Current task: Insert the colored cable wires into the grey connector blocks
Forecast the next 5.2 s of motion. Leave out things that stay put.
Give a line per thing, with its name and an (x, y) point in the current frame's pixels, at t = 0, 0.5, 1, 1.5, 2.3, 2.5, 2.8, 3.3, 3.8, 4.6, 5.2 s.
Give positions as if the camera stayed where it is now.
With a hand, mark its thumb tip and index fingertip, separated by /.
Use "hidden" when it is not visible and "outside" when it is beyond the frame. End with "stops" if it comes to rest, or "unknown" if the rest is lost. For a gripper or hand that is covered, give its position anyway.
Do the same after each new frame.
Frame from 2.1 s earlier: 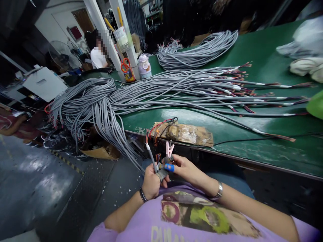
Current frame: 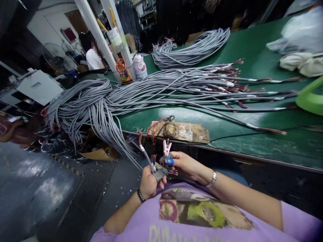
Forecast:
grey cable with colored wire ends: (149, 161) (146, 159) (146, 154) (151, 151) (146, 154) (148, 154) (148, 155) (145, 155) (146, 155) (144, 155) (143, 160)
left hand: (166, 167)/(163, 175) (162, 163)/(161, 170) (164, 164)/(161, 167) (168, 162)/(165, 165) (167, 161)/(164, 167) (167, 161)/(165, 166) (169, 164)/(165, 169) (165, 161)/(163, 166) (165, 161)/(164, 167) (164, 159)/(164, 166) (163, 163)/(162, 170)
right hand: (165, 161)/(166, 164) (167, 158)/(169, 161) (169, 144)/(165, 152) (168, 140)/(165, 148) (169, 142)/(165, 149) (168, 143)/(165, 148) (169, 141)/(165, 148) (171, 142)/(166, 149) (170, 140)/(164, 146) stops

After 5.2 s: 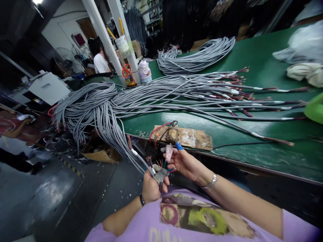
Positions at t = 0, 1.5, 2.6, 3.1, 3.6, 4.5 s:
grey cable with colored wire ends: (145, 163) (144, 163) (145, 164) (162, 167) (150, 162) (146, 164)
left hand: (165, 168)/(163, 175) (163, 167)/(163, 174) (164, 166)/(164, 175) (177, 177)/(174, 184) (166, 166)/(166, 173) (162, 166)/(163, 172)
right hand: (173, 144)/(166, 152) (170, 148)/(167, 156) (173, 152)/(167, 161) (166, 173)/(170, 175) (169, 166)/(171, 169) (164, 164)/(166, 166)

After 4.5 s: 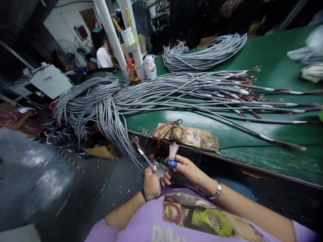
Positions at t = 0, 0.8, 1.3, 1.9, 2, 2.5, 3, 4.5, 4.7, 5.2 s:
grey cable with colored wire ends: (149, 162) (152, 158) (155, 155) (151, 162) (151, 161) (155, 160) (149, 165) (149, 167) (150, 163) (153, 160)
left hand: (165, 164)/(165, 170) (170, 168)/(168, 173) (174, 165)/(172, 170) (171, 167)/(170, 174) (171, 165)/(171, 173) (173, 164)/(172, 170) (167, 166)/(170, 176) (168, 168)/(169, 178) (169, 165)/(170, 172) (173, 165)/(172, 171)
right hand: (168, 162)/(169, 165) (178, 148)/(172, 155) (176, 145)/(170, 150) (177, 146)/(172, 152) (177, 146)/(171, 151) (176, 145)/(171, 149) (176, 147)/(169, 150) (175, 151)/(176, 158) (176, 146)/(171, 154) (177, 145)/(171, 152)

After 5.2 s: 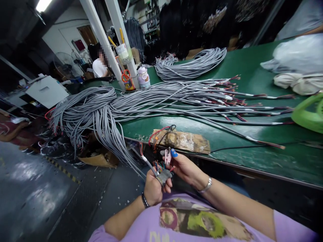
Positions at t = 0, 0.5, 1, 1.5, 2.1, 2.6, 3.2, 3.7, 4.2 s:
grey cable with colored wire ends: (150, 166) (147, 171) (144, 170) (145, 171) (146, 172) (141, 169) (148, 166) (145, 173) (147, 168)
left hand: (169, 170)/(169, 176) (165, 172)/(165, 183) (160, 170)/(162, 177) (162, 170)/(162, 178) (162, 171)/(163, 181) (161, 169)/(163, 177) (167, 168)/(168, 174) (164, 172)/(166, 180) (164, 167)/(165, 174)
right hand: (171, 150)/(166, 157) (174, 163)/(169, 168) (166, 171)/(169, 174) (167, 169)/(167, 171) (163, 168)/(165, 172) (173, 154)/(170, 161) (172, 149)/(166, 157) (174, 150)/(165, 156) (171, 150)/(167, 154)

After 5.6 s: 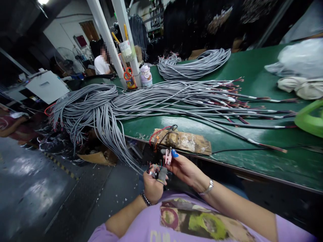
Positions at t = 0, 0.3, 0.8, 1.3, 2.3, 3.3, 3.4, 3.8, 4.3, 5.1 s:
grey cable with colored wire ends: (151, 174) (150, 178) (155, 178) (148, 170) (151, 170) (157, 172) (160, 173) (155, 176) (151, 167) (147, 164)
left hand: (165, 167)/(164, 173) (163, 170)/(162, 176) (167, 172)/(164, 178) (164, 170)/(164, 172) (169, 173)/(167, 171) (167, 175)/(169, 181) (170, 178)/(171, 184) (167, 177)/(169, 182) (162, 172)/(164, 178) (158, 171)/(156, 174)
right hand: (171, 151)/(165, 153) (173, 151)/(167, 156) (165, 170)/(164, 171) (164, 166)/(167, 170) (173, 149)/(164, 157) (167, 177)/(167, 177) (165, 179)/(166, 177) (168, 174)/(170, 177) (164, 173)/(166, 175) (165, 174)/(166, 179)

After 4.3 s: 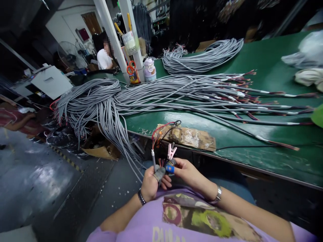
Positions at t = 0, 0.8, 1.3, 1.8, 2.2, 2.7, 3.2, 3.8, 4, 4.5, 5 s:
grey cable with colored wire ends: (154, 161) (149, 159) (156, 161) (153, 161) (157, 155) (161, 155) (161, 164) (160, 164) (159, 164) (155, 159) (159, 157)
left hand: (165, 167)/(166, 173) (161, 165)/(158, 169) (167, 167)/(164, 171) (163, 166)/(161, 170) (168, 167)/(164, 168) (172, 166)/(168, 167) (172, 171)/(167, 174) (172, 169)/(169, 175) (171, 169)/(166, 175) (168, 166)/(164, 170) (171, 164)/(168, 168)
right hand: (166, 168)/(168, 169) (167, 168)/(169, 173) (166, 165)/(167, 167) (174, 157)/(175, 164) (175, 148)/(170, 157) (176, 146)/(171, 154) (179, 147)/(171, 156) (170, 167)/(169, 165) (169, 167)/(169, 167) (178, 150)/(173, 157) (176, 144)/(168, 152)

